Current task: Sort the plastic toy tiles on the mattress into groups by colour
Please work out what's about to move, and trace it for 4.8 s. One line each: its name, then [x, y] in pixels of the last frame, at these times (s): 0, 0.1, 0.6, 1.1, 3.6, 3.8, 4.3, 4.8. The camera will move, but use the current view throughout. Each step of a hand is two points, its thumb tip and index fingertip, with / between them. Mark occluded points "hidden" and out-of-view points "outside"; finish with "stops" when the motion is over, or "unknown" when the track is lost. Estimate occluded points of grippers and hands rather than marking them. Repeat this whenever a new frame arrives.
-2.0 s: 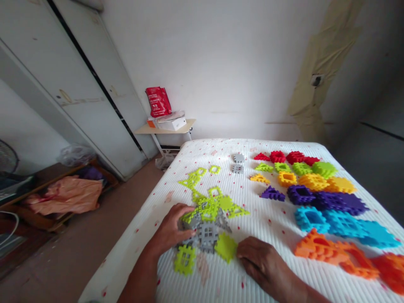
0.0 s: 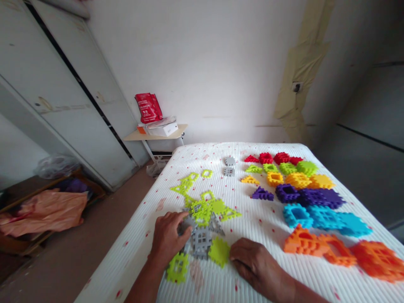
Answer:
grey solid square tile: [187, 224] [188, 224] [189, 221] [216, 183] [229, 160] stops
left hand: [187, 227]/[189, 215] [187, 227]/[189, 215] [182, 217]/[183, 210] [210, 180]/[212, 177] [215, 160]/[217, 150] [186, 171]/[189, 166] [187, 219]/[189, 208] [188, 215]/[192, 209]

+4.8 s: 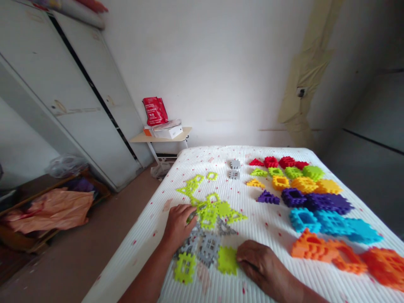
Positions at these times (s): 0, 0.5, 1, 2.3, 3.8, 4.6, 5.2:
grey triangle tile: [193, 219] [194, 221] [191, 219] [236, 186] hidden [236, 187] [236, 187]
grey triangle tile: [225, 229] [225, 229] [225, 229] [225, 229] [236, 195] [236, 199] [235, 184]
left hand: [195, 216]/[199, 210] [189, 212]/[195, 206] [189, 222]/[192, 212] [231, 189]/[234, 189] [230, 197]/[238, 191] [229, 203]/[231, 201] [226, 186]/[230, 185]

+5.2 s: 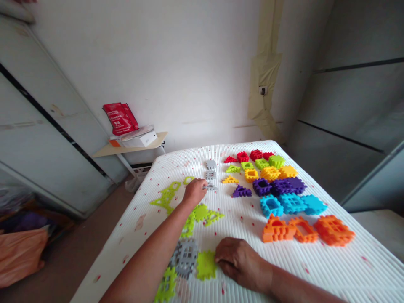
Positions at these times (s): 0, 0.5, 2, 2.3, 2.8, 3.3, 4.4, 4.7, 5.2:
grey triangle tile: hidden hidden [172, 246] [172, 246] [166, 242] [166, 221] [209, 186] stops
left hand: [203, 188]/[206, 187] [203, 189]/[207, 188] [166, 250]/[172, 245] [162, 248]/[171, 242] [160, 245]/[171, 235] [157, 225]/[161, 217] [203, 188]/[207, 185] stops

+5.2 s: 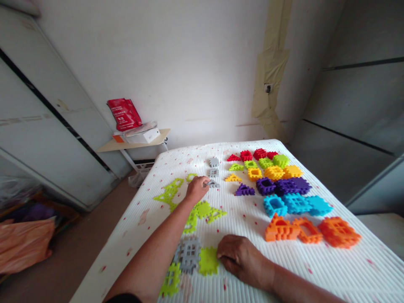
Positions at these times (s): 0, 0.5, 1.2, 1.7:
left hand: [205, 186]/[209, 183] [206, 186]/[210, 182] [202, 186]/[205, 179] [188, 265]/[202, 242]

